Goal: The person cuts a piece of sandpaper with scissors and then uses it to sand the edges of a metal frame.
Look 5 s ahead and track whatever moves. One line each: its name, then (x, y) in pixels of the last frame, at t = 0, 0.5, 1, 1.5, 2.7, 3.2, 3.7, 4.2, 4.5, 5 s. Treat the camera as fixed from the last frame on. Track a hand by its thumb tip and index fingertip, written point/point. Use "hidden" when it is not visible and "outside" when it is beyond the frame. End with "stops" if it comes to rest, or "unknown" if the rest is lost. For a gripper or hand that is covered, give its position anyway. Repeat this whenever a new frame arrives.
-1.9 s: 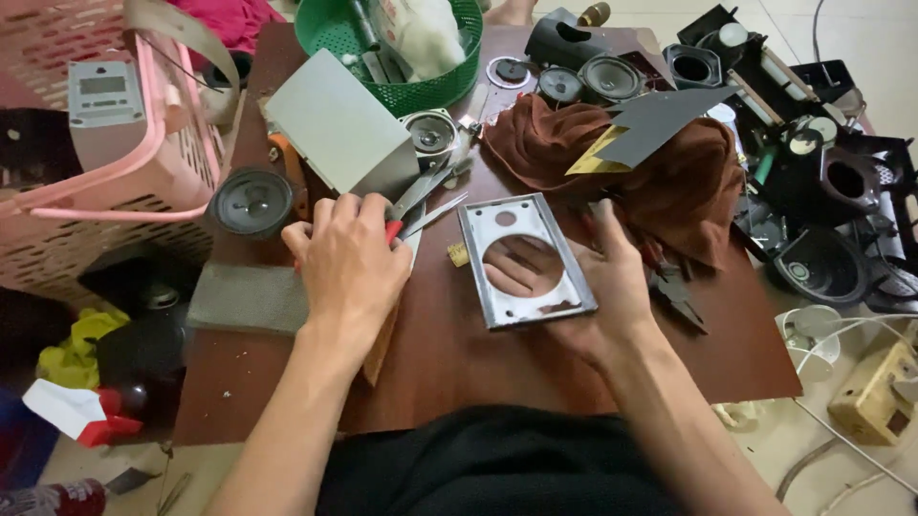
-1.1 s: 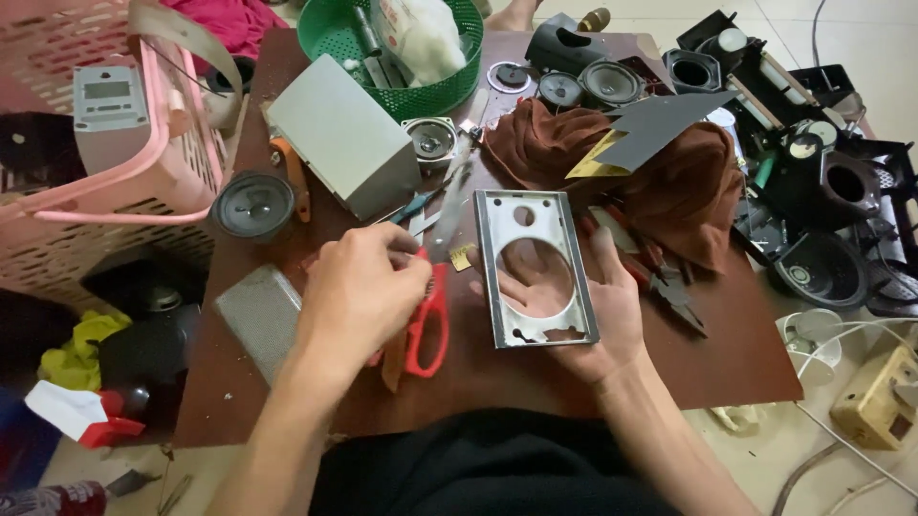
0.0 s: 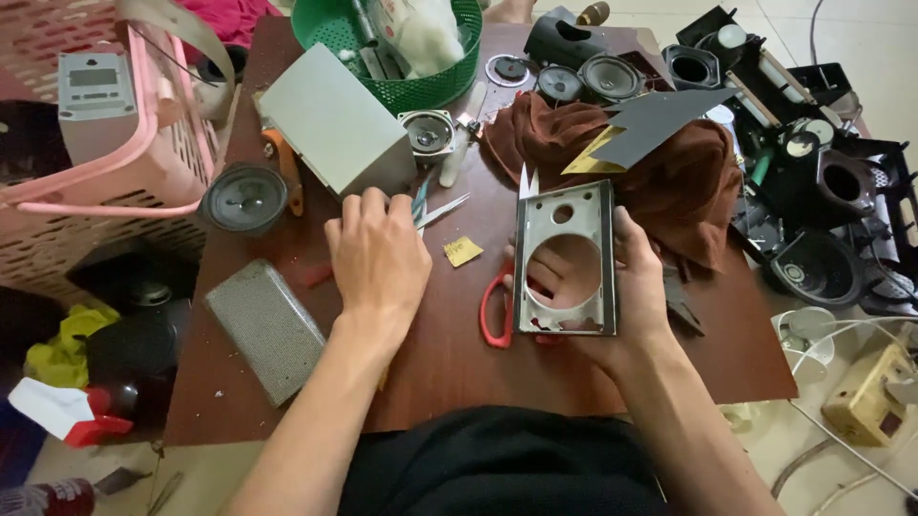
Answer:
rectangular metal speaker frame: (565, 259) (574, 255) (566, 253) (562, 248) (572, 233) (562, 225) (576, 216) (551, 242) (589, 266) (539, 240)
blue-handled craft knife: (420, 201) (473, 217) (493, 247) (495, 239) (507, 236) (512, 253) (462, 231) (411, 204) (385, 237) (385, 237)
left hand: (405, 229)/(403, 211) (444, 271)/(459, 228) (466, 285)/(489, 250) (463, 286)/(486, 251) (482, 288)/(502, 250) (494, 283)/(515, 262) (437, 274)/(458, 245) (433, 247)/(437, 224) (479, 272)/(482, 248) (460, 232)/(462, 227)
right hand: (623, 190)/(553, 222) (629, 194)/(558, 216) (608, 192)/(539, 202) (612, 190)/(545, 201) (628, 180)/(563, 198) (622, 172)/(552, 193) (616, 172)/(572, 184) (599, 203)/(578, 211) (644, 224)/(632, 244) (587, 220)/(586, 219)

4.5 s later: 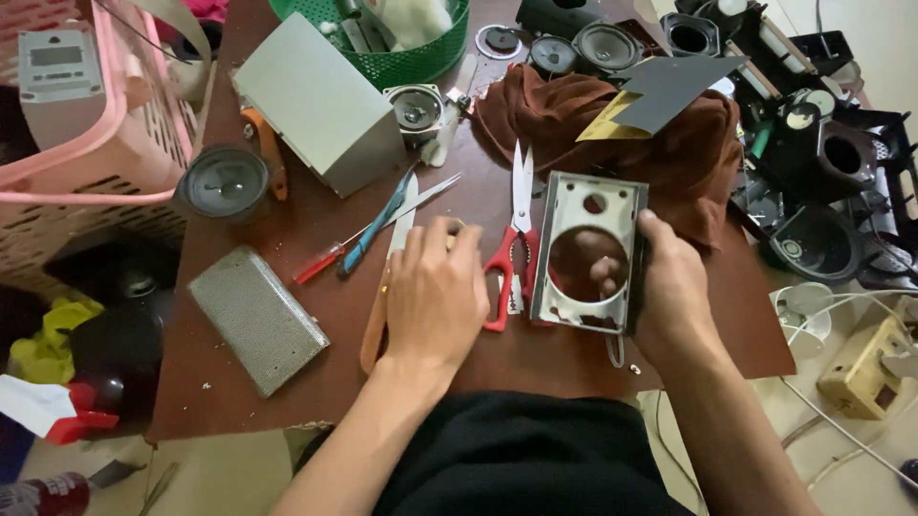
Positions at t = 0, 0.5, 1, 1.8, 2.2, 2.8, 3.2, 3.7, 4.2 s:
rectangular metal speaker frame: (588, 254) (536, 227) (519, 195) (447, 222) (483, 246) (493, 227) (485, 231) (474, 250) (469, 251)
red-handled scissors: (518, 244) (518, 244) (518, 244) (566, 227) (595, 239) stops
small yellow sandpaper piece: (452, 239) (454, 230) (456, 220) (402, 216) (457, 220) (468, 260) (472, 268) hidden hidden
left hand: (474, 261)/(478, 236) (454, 220)/(456, 215) (452, 208)/(456, 205) (392, 208)/(398, 205) (448, 212)/(452, 213) (466, 256)/(468, 251) (468, 267)/(482, 259) (445, 275)/(456, 264) (465, 282)/(462, 279)
right hand: (645, 209)/(632, 230) (586, 206)/(585, 205) (583, 208)/(553, 196) (560, 276)/(588, 201) (486, 310)/(532, 202) (477, 278)/(551, 200) (479, 288)/(538, 203) (478, 311)/(518, 210) (473, 313)/(515, 210)

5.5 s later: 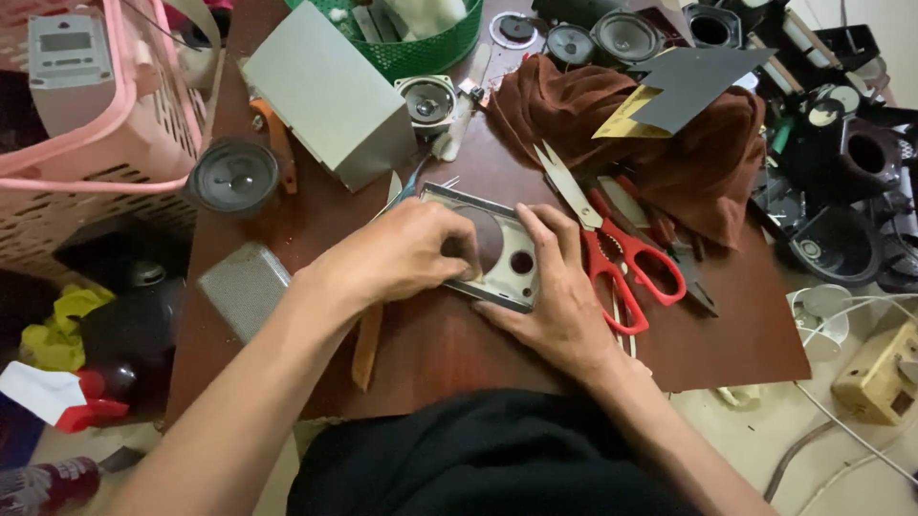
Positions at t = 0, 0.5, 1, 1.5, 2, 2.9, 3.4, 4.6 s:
rectangular metal speaker frame: (478, 247) (477, 246) (479, 243) (493, 217) stops
left hand: (460, 273)/(470, 266) (471, 279)/(475, 272) (481, 270)/(488, 264) (442, 238)/(442, 239) (485, 264)/(491, 255) (483, 250)/(483, 238) (504, 256)/(497, 254) (474, 221)/(478, 218)
right hand: (482, 303)/(523, 204) (480, 303)/(521, 204) (484, 301)/(525, 202) (486, 279)/(558, 191) (486, 272)/(558, 189) (491, 268)/(547, 195) (486, 275)/(540, 193) (481, 279)/(557, 181)

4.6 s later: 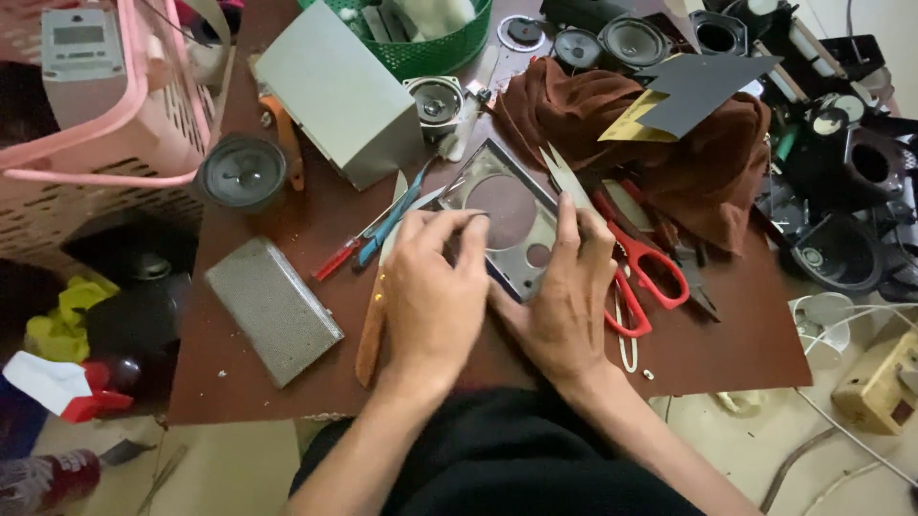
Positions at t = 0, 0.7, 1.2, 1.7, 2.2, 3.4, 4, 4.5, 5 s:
left hand: (482, 224)/(486, 222) (473, 248)/(478, 235) (479, 249)/(483, 230) (521, 260)/(522, 245) (527, 255)/(537, 242) (531, 233)/(537, 219) (487, 268)/(501, 243) (463, 236)/(469, 217) (483, 262)/(484, 235)
right hand: (485, 282)/(565, 187) (524, 243)/(536, 216) (500, 279)/(526, 239) (499, 298)/(523, 260) (511, 301)/(532, 256) (505, 300)/(537, 243) (493, 275)/(518, 257) (492, 272)/(515, 256) (496, 267)/(524, 251)

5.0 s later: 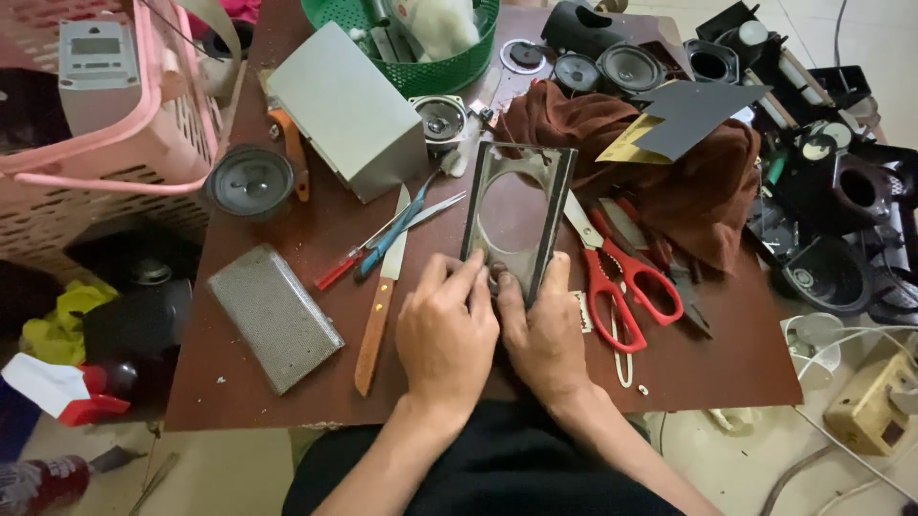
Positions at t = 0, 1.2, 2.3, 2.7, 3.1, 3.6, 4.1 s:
small yellow sandpaper piece: hidden hidden hidden (451, 273) (432, 249) stops
metal tweezers: (429, 211) (429, 211) (429, 211) (429, 211) (429, 211) (448, 210) (446, 211)
left hand: (486, 276)/(487, 249) (487, 272)/(488, 253) (475, 287)/(469, 276) (464, 275)/(455, 271) (420, 236)/(419, 222) (426, 219)/(416, 215) (450, 215)/(446, 212)
right hand: (498, 281)/(525, 266) (500, 276)/(528, 262) (498, 272)/(523, 265) (510, 258)/(542, 230) (501, 269)/(551, 212) (524, 261)/(564, 220) (526, 260)/(564, 224)

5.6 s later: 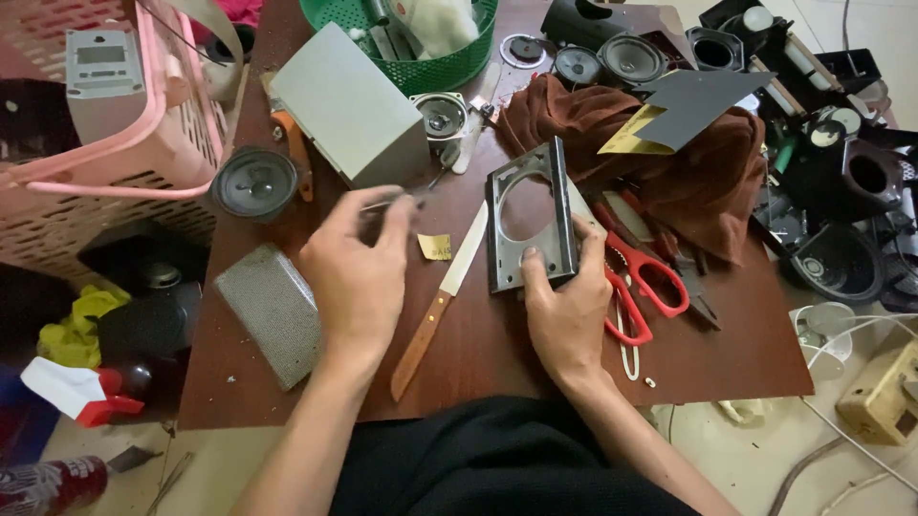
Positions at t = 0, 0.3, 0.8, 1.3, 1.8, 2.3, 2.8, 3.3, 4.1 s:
rectangular metal speaker frame: (529, 218) (522, 216) (521, 216) (524, 215) (520, 217) (516, 221) (527, 210) (512, 228) (519, 238)
metal tweezers: (384, 206) (462, 256) (486, 286) (504, 282) (477, 257) (450, 231) (427, 226) (406, 247) (405, 220)
left hand: (414, 204)/(414, 191) (483, 255)/(476, 251) (497, 280)/(503, 272) (498, 275)/(511, 258) (492, 270)/(503, 257) (470, 239)/(477, 233) (444, 230)/(454, 225) (439, 268)/(433, 256) (398, 253)/(412, 238)
right hand: (531, 255)/(565, 216) (519, 258)/(557, 214) (521, 259)/(550, 222) (522, 259)/(551, 223) (520, 263)/(546, 225) (519, 263)/(545, 223) (524, 250)/(564, 209) (557, 222)/(547, 243) (563, 231)/(551, 248)

